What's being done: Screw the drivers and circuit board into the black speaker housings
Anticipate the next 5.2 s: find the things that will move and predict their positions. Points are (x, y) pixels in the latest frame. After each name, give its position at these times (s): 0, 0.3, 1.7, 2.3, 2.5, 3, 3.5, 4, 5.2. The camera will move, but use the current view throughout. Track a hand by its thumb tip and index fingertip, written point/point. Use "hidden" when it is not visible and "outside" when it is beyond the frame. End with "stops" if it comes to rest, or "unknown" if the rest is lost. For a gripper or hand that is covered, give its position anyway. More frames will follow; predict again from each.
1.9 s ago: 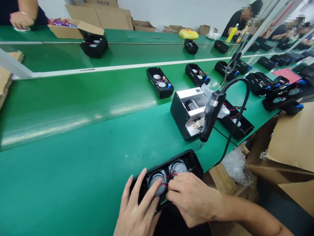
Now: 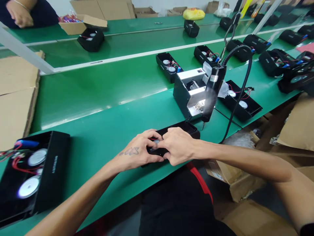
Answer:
black speaker housing: (169, 144) (170, 143) (164, 140) (164, 139) (165, 140) (165, 139) (167, 141) (167, 140) (169, 152)
left hand: (163, 159)/(159, 156) (164, 158)/(157, 156) (160, 152)/(152, 146) (160, 154)/(149, 151) (160, 156)/(151, 152) (159, 152)/(148, 148) (161, 155)/(148, 151) (161, 154)/(147, 150) (163, 170)/(160, 168)
right hand: (165, 155)/(158, 150) (164, 154)/(162, 150) (162, 150)/(157, 142) (160, 156)/(155, 143) (160, 156)/(157, 145) (161, 144)/(156, 144) (164, 140)/(157, 146) (165, 138)/(157, 147) (206, 103)/(215, 90)

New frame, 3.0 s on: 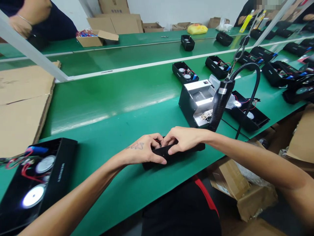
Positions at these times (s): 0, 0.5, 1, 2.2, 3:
black speaker housing: (173, 149) (175, 151) (175, 151) (176, 163) (174, 160)
black electric screwdriver: (221, 106) (221, 106) (221, 106) (222, 104) (278, 85)
left hand: (167, 163)/(156, 158) (168, 166)/(156, 161) (169, 165)/(154, 161) (170, 182)/(166, 180) (169, 172)/(169, 175)
right hand: (169, 154)/(164, 154) (171, 151)/(165, 156) (173, 148)/(165, 157) (215, 113)/(224, 101) (238, 87)/(249, 82)

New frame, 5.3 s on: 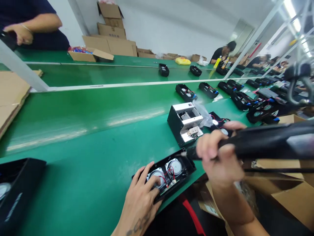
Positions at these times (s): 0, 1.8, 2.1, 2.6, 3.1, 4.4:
black electric screwdriver: hidden (258, 151) (254, 152) (245, 155) (235, 157) (213, 107)
left hand: (164, 194)/(158, 195) (162, 192)/(160, 194) (162, 191)/(161, 192) (160, 190)/(165, 183) (163, 193)/(160, 194) (158, 189)/(158, 190)

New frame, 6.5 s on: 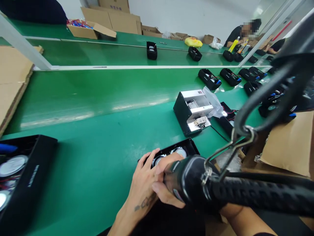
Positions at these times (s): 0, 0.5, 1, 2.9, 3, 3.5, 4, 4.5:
black speaker housing: hidden (168, 153) (164, 156) (160, 161) stops
black electric screwdriver: (186, 180) (277, 129) (222, 128) hidden (246, 115) (235, 145) (223, 147) (233, 143)
right hand: (143, 185)/(148, 172) (238, 121)/(256, 111) (204, 130)/(209, 124) unknown

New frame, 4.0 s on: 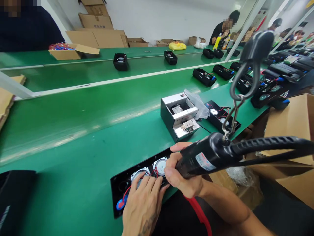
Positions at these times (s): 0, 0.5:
black electric screwdriver: (201, 159) (208, 154)
right hand: (163, 172)/(172, 151) (170, 170)/(177, 150)

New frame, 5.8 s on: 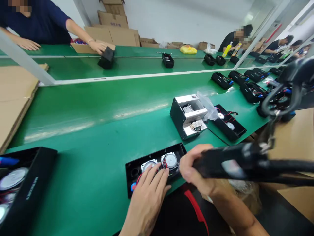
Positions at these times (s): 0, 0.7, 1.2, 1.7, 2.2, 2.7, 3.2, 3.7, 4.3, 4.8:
black speaker housing: (157, 168) (157, 160) (153, 146) (154, 89) stops
black speaker housing: (21, 187) (21, 187) (21, 187) (21, 187) (21, 187) outside (154, 185) (168, 175) (162, 181) (160, 176)
black electric screwdriver: (226, 164) (207, 120) stops
small green circuit board: hidden hidden hidden hidden hidden hidden (133, 194) (133, 194) (164, 178) (172, 178)
left hand: (164, 183)/(168, 173) (138, 149)/(141, 156) (135, 179)/(141, 174) (155, 102)/(154, 97) outside/(9, 225) (29, 226)/(38, 203) (165, 219)/(166, 212) (145, 194)/(152, 187) (156, 200)/(158, 197) (145, 178)/(150, 176)
right hand: (184, 170)/(195, 155) (191, 159)/(193, 160) (173, 159)/(166, 149) (175, 157)/(169, 154) (173, 165)/(170, 157) (172, 172)/(170, 158) (176, 185)/(176, 154) (192, 163)/(188, 162) (168, 181)/(162, 176) (180, 176)/(173, 182)

